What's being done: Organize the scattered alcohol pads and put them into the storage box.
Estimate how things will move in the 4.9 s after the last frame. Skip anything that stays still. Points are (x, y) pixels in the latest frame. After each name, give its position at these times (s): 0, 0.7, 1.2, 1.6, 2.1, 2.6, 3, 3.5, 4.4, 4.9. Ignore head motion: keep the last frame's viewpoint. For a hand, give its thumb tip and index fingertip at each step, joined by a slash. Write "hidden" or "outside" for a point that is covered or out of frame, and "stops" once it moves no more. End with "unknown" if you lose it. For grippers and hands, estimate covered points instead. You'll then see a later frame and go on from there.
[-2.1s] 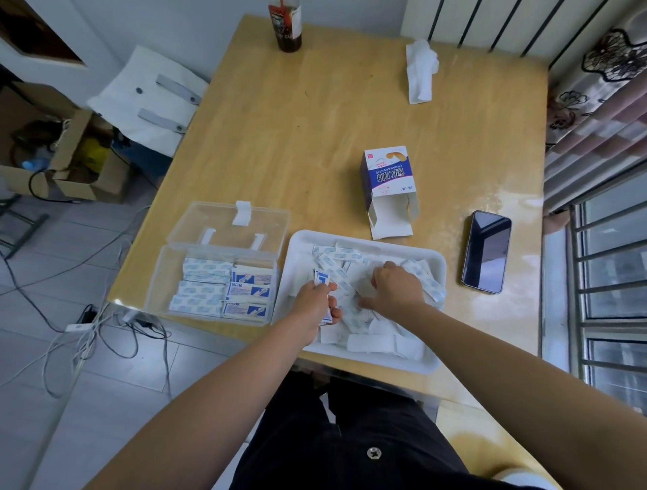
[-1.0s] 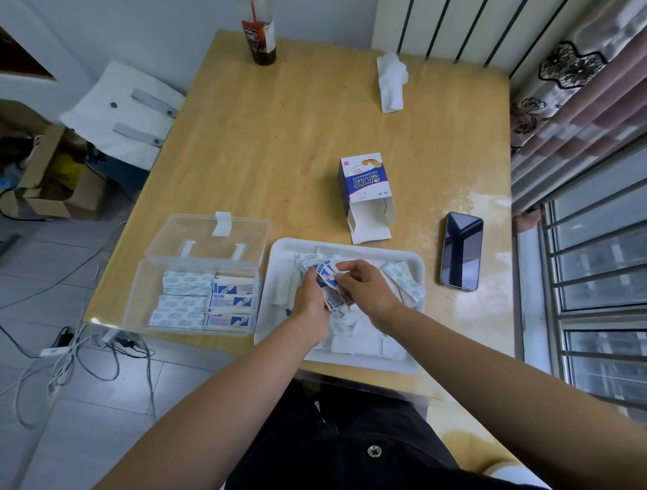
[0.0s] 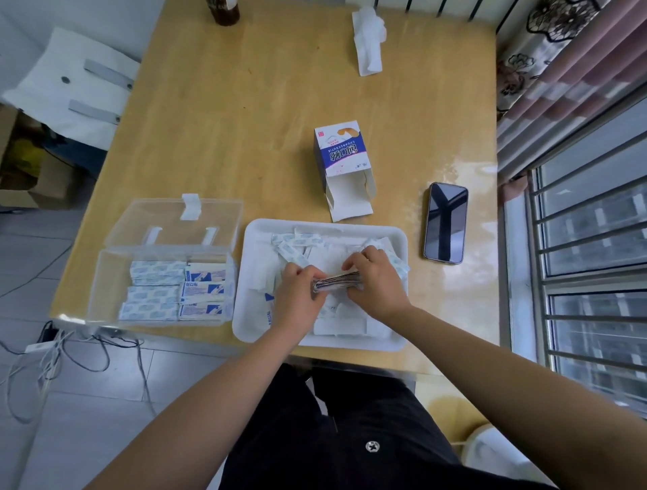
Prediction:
stack of blue-and-white packets: (336, 282) (331, 266) (284, 262) (213, 268) (165, 270) (197, 272) (182, 280) (182, 280) (182, 280) hidden
single blue-and-white packet: (270, 303) (270, 303) (270, 303) (270, 303) (270, 303) (270, 303) (270, 303) (271, 295) (287, 295) (211, 262)
left hand: (325, 288)/(324, 275) (318, 267)/(319, 255) (280, 261)/(285, 275) (208, 259)/(216, 269) (160, 272)/(164, 271) (188, 270)/(191, 264) (193, 264)/(188, 281) (238, 287)/(226, 289) (240, 287)/(224, 296) (193, 255)/(189, 254)
right hand: (353, 286)/(348, 269) (349, 268)/(345, 265) (296, 246)/(310, 268) (232, 256)/(242, 263) (222, 249)/(231, 252) (226, 259)/(235, 262) (267, 297)/(265, 290) (263, 313)/(288, 289) (304, 291)/(305, 299) (225, 261)/(229, 266)

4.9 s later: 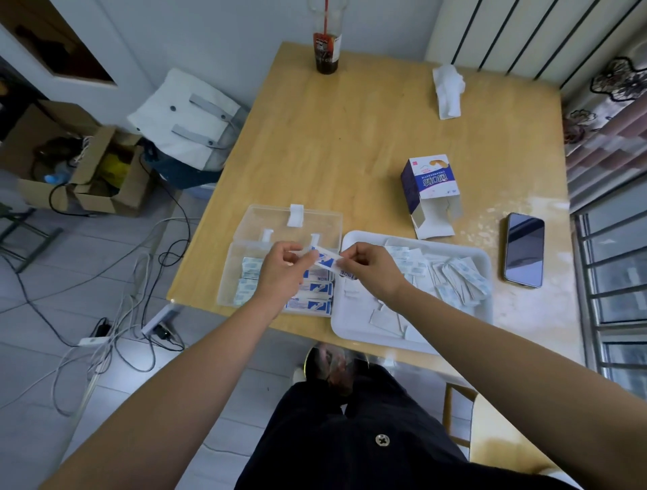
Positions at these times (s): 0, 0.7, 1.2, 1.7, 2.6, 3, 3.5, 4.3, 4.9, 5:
single blue-and-white packet: (327, 260) (308, 268) (316, 269) stops
bunch of pale green patterned packets: (465, 280) (465, 280) (465, 280) (455, 278) (438, 274) (433, 274) (443, 271) (432, 265) (418, 261) (419, 261)
small bunch of blue-and-white packets: hidden hidden hidden hidden hidden hidden hidden (417, 280) (399, 258) (399, 259)
left hand: (315, 251)/(308, 251) (298, 266)/(295, 278) (309, 241)/(307, 251) (395, 273)/(395, 261) (410, 278)/(409, 270) (409, 277)/(409, 271) (409, 276)/(408, 273) (431, 265)/(434, 267) (414, 263)/(411, 257) (415, 263)/(411, 257)
right hand: (338, 260)/(341, 265) (342, 270)/(341, 266) (399, 260)/(393, 254) (450, 270)/(456, 253) (430, 286)/(456, 270) (428, 281)/(442, 277) (442, 272)/(448, 275) (427, 250)/(423, 254) (420, 256)/(418, 253) (420, 256)/(418, 253)

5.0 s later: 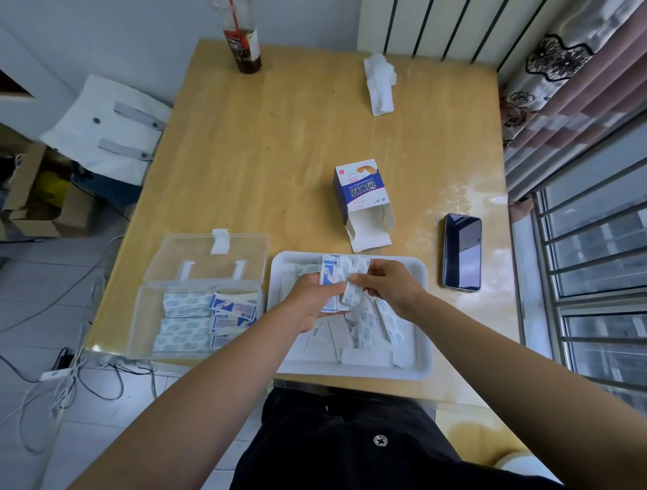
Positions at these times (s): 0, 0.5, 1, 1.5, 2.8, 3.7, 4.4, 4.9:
bunch of pale green patterned packets: (354, 279) (349, 282) (355, 286) (360, 285) (359, 297) (283, 301) (275, 292) (272, 292)
small bunch of blue-and-white packets: (331, 280) (332, 277) (336, 280) (339, 283) (317, 295) hidden hidden hidden
left hand: (346, 284)/(345, 276) (343, 287)/(350, 278) (344, 290)/(343, 282) (334, 283)/(340, 278) (309, 305)/(299, 300) (260, 293)/(258, 291) (213, 301)/(214, 310) (221, 302)/(208, 318)
right hand: (350, 276)/(350, 272) (342, 280)/(358, 284) (351, 278)/(358, 281) (355, 280)/(372, 281) (365, 307)/(361, 298) (287, 301)/(288, 307) (282, 296)/(279, 302) (278, 294)/(275, 300)

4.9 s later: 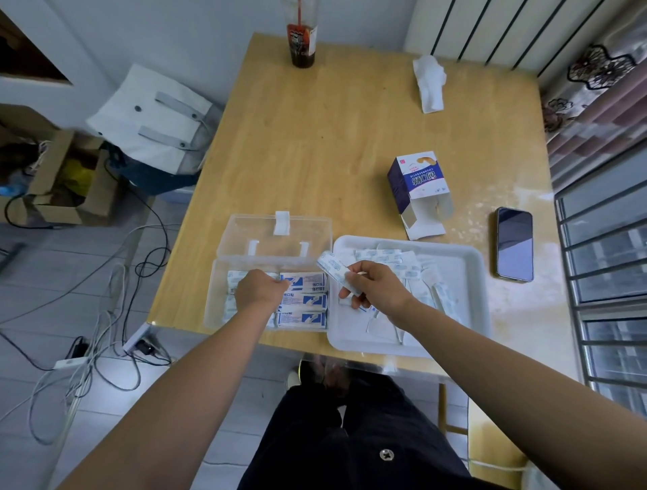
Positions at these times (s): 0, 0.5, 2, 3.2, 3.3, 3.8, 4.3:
bunch of pale green patterned packets: (338, 272) (317, 274) hidden (248, 282) stops
left hand: (284, 281)/(274, 295) (296, 262)/(301, 274) (273, 287)/(274, 292) (210, 269)/(207, 269) (210, 257)/(208, 258) (379, 284)/(369, 271) (376, 282)/(357, 271)
right hand: (349, 272)/(346, 278) (336, 277)/(330, 280) (306, 277)/(298, 270) (258, 284)/(252, 279) (261, 271)/(254, 275) (406, 283)/(398, 286) (406, 301)/(397, 300)

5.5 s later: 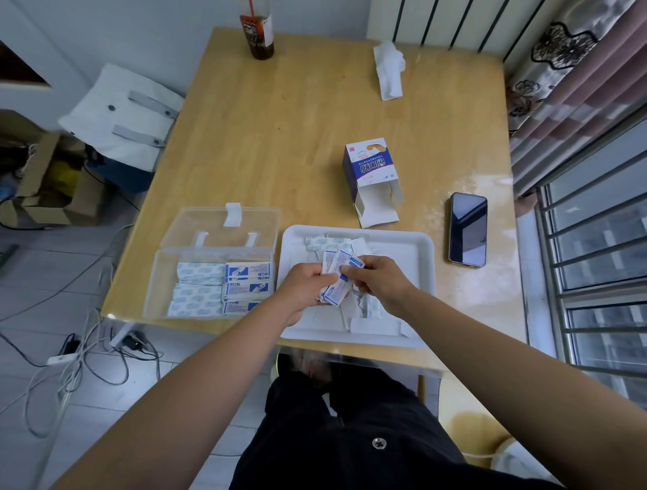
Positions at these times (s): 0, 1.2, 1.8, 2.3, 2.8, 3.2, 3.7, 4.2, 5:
small bunch of blue-and-white packets: (339, 277) (343, 274) (336, 280) (331, 263) (279, 253) (238, 277) (247, 272) stops
left hand: (334, 276)/(340, 272) (329, 257)/(344, 263) (333, 283)/(336, 289) (324, 263)/(333, 260) (258, 246)/(265, 244) (221, 272)/(225, 269) (233, 300)/(236, 296) (220, 280)/(219, 295) (322, 262)/(321, 240)
right hand: (343, 270)/(342, 272) (347, 267)/(349, 270) (338, 266)/(345, 276) (337, 254)/(338, 260) (296, 250)/(292, 252) (248, 277)/(244, 274) (273, 263)/(264, 262) (278, 266)/(273, 264) (351, 262)/(349, 250)

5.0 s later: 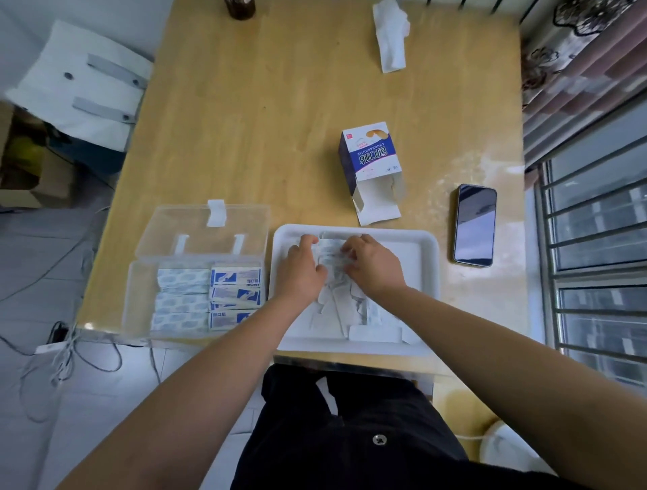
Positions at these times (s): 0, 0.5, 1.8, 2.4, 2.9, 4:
loose bunch of pale green patterned packets: (332, 250) (338, 248) (352, 244) (360, 249) (359, 261) (369, 276)
left hand: (318, 265)/(316, 239) (311, 255)/(312, 236) (344, 272)/(306, 261) (302, 264)/(303, 274) (353, 276)/(356, 279) (377, 276)/(378, 275)
right hand: (349, 264)/(346, 250) (350, 278)/(352, 265) (356, 258)/(364, 258) (359, 266)/(365, 264) (359, 275)/(369, 277) (369, 300)/(375, 287)

